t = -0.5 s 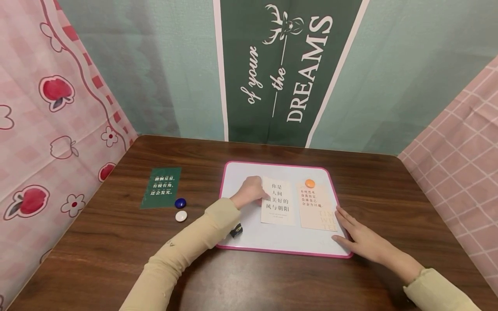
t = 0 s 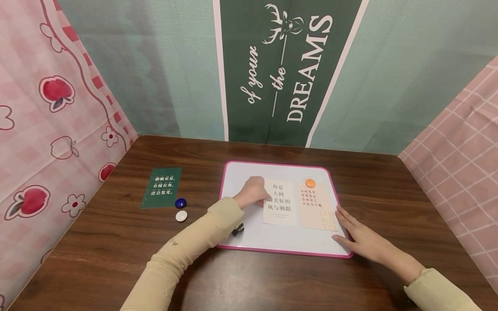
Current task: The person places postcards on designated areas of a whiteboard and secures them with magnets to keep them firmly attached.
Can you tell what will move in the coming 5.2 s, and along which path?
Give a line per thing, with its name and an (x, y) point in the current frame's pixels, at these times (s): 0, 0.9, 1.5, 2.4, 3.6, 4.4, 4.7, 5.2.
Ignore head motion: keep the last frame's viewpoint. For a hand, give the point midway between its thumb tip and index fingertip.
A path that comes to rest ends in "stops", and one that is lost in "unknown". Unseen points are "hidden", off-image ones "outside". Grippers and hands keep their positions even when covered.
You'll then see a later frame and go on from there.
left hand: (272, 197) (273, 198) (268, 199) (240, 193) (199, 190) (186, 200) stops

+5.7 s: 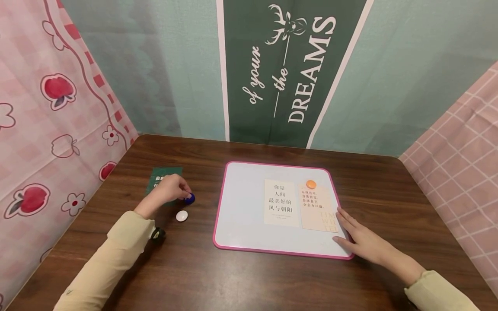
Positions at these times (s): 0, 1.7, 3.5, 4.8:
blue round magnet: (189, 199) (222, 184) (255, 178) (274, 178)
left hand: (192, 196) (227, 183) (260, 176) (280, 176)

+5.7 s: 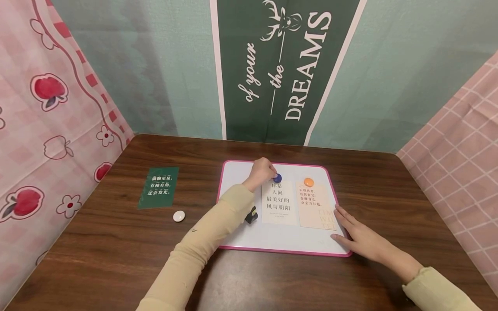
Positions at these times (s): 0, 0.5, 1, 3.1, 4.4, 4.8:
left hand: (281, 175) (280, 176) (277, 174) (228, 177) (187, 168) (175, 167)

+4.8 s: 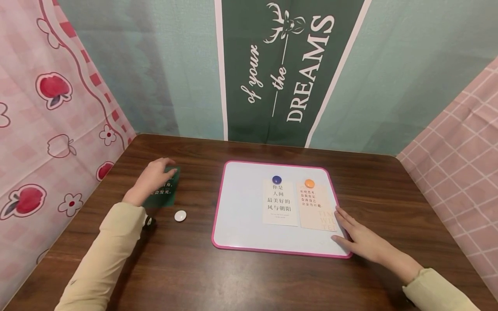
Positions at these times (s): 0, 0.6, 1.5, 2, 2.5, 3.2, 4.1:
dark green postcard: (163, 189) (163, 189) (162, 187) (162, 188) (161, 188) (163, 182) (173, 175)
left hand: (177, 167) (162, 171) (161, 184) (162, 184) (156, 182) (155, 179) (165, 170)

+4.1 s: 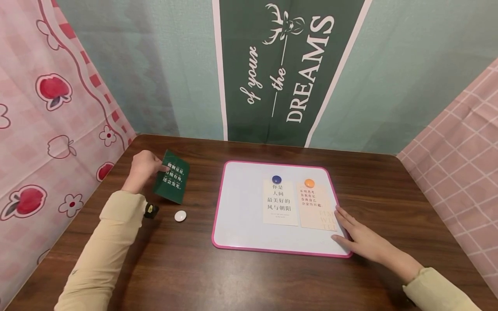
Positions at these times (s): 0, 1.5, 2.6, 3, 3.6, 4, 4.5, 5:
dark green postcard: (172, 176) (204, 174) (227, 185) (232, 189) (238, 194) (239, 197) stops
left hand: (165, 171) (198, 167) (221, 178) (227, 182) (234, 188) (234, 193) stops

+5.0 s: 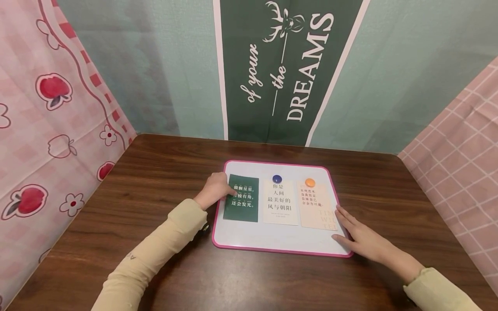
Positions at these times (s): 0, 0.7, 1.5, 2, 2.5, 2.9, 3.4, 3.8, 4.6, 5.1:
left hand: (237, 191) (235, 189) (221, 195) (207, 201) (196, 203) (191, 203) (186, 207) (184, 212) (187, 217) (191, 212)

